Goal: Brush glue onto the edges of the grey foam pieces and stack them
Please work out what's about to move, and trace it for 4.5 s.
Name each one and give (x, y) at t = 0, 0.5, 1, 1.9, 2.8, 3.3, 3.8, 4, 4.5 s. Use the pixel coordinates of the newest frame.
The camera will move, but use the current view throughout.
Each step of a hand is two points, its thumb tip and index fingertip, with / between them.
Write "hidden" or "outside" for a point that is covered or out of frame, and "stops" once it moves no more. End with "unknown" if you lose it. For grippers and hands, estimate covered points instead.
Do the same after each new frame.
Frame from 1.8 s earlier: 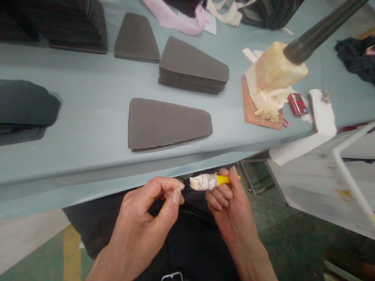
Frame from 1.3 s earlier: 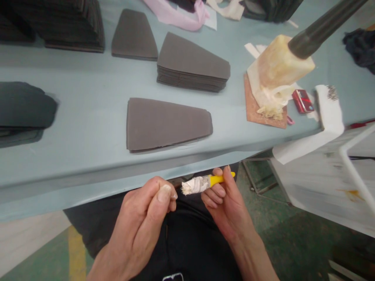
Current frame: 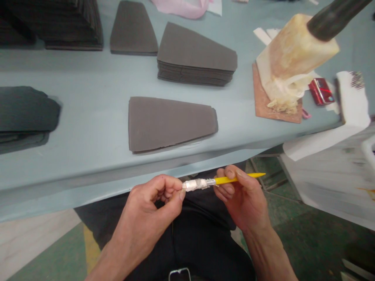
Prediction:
yellow-handled glue brush: (221, 180) (219, 183) (263, 215) (219, 185) (234, 192) (236, 198) (234, 194) (234, 193) (211, 187)
left hand: (181, 190)/(180, 200) (175, 189)/(175, 201) (146, 189)/(146, 192) (173, 193)/(176, 216) (178, 196)/(182, 204) (174, 195)/(179, 205) (159, 190)/(157, 198) (169, 192)/(172, 203) (162, 188)/(163, 206)
right hand: (234, 167)/(229, 181) (232, 171)/(227, 184) (255, 199)/(272, 226) (229, 173)/(231, 182) (253, 181)/(243, 203) (250, 188)/(238, 208) unknown

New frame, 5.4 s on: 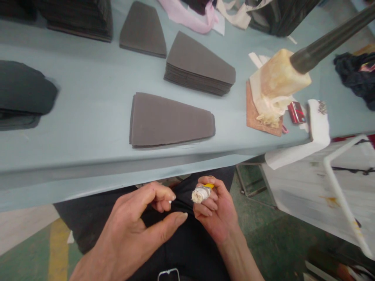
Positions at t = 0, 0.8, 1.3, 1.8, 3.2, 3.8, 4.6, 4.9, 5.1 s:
yellow-handled glue brush: (204, 190) (204, 186) (204, 187) (202, 187) (208, 186) (212, 185) (216, 186) (224, 187) (216, 188)
left hand: (174, 203)/(169, 207) (185, 192)/(187, 205) (189, 189)/(190, 199) (180, 189)/(180, 204) (190, 192)/(192, 203) (189, 195)/(195, 203) (161, 190)/(163, 197) unknown
right hand: (210, 179)/(212, 185) (215, 175)/(209, 180) (217, 174)/(208, 179) (215, 174)/(207, 180) (215, 166)/(211, 178) (227, 169)/(215, 178) (244, 169)/(226, 180) (237, 170)/(228, 181) (222, 175)/(217, 183)

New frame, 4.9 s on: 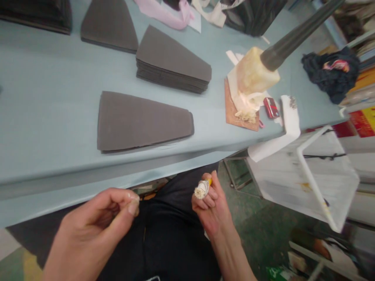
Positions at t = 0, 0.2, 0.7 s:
yellow-handled glue brush: (204, 187) (195, 189) (193, 188)
right hand: (215, 169)/(209, 180) (201, 176)/(198, 183) (198, 169)/(195, 182)

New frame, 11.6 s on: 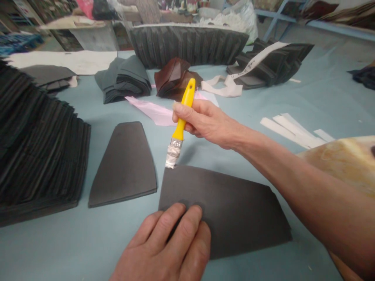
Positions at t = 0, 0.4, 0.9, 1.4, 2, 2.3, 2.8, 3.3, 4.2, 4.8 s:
yellow-handled glue brush: (181, 126) (203, 127) (231, 130) (259, 136) (282, 139) (323, 137) (313, 226) (203, 268) (194, 246) (267, 222)
left hand: (193, 244)/(204, 226) (192, 248)/(201, 225) (179, 244)/(199, 222) (184, 247)/(198, 222) (192, 249)/(199, 221) (202, 262)/(206, 228) (198, 272)/(205, 229) (181, 216)/(195, 189) (180, 208)/(198, 191) (186, 212)/(186, 184)
right hand: (163, 99)/(174, 124) (187, 103)/(194, 128) (218, 108)/(219, 131) (247, 116)/(246, 137) (266, 126)/(271, 143) (297, 124)/(307, 148) unknown

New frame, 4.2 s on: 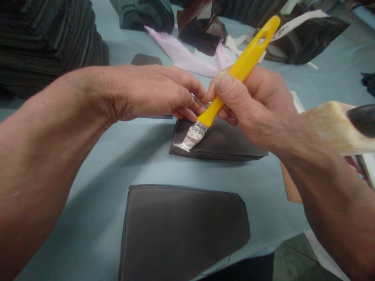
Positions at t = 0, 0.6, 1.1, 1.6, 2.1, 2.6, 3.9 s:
yellow-handled glue brush: (226, 90) (269, 100) (319, 107) outside (248, 84) (257, 96) outside
left hand: (199, 110)/(211, 110) (205, 108)/(201, 107) unknown
right hand: (204, 77)/(208, 109) (254, 86)/(249, 113) (306, 94)/(290, 120) outside/(345, 114) unknown

